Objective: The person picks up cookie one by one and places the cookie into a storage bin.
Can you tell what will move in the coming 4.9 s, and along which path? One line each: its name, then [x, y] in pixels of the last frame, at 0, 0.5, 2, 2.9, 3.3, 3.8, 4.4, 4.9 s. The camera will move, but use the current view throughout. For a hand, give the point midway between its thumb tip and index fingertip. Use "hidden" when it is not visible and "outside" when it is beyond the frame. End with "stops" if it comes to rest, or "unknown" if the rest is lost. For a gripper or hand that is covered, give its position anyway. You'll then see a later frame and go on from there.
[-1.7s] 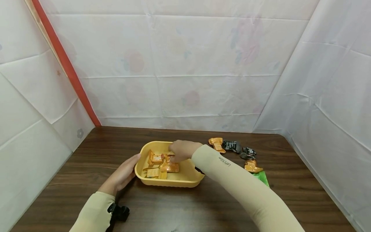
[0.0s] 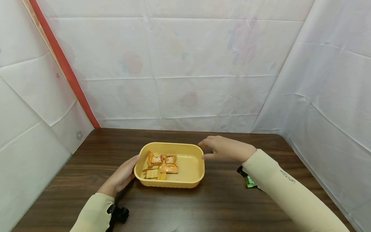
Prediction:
green cookie packet: [251, 182] [251, 182] [254, 179] [251, 179] [250, 179] [247, 171] [239, 164] [223, 160]
right hand: [194, 153] [220, 159] [247, 184] [245, 184] [242, 182] [239, 174] [231, 166] [216, 163]

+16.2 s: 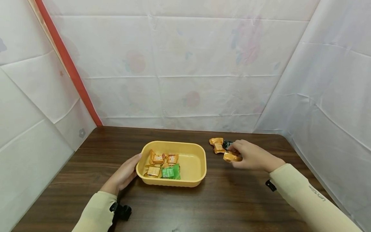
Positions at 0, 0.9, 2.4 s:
orange cookie packet: [232, 157] [209, 156] [182, 157]
right hand: [225, 158] [201, 157] [177, 159]

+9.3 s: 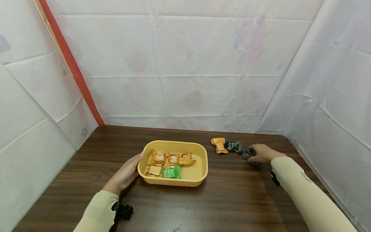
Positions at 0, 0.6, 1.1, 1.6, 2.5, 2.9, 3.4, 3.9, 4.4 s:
black cookie packet: [250, 155] [250, 158] [249, 158] [246, 156] [236, 154] [229, 154] [212, 155] [195, 158] [189, 160]
right hand: [244, 155] [244, 157] [242, 157] [238, 154] [226, 152] [220, 153] [203, 154] [186, 158] [179, 161]

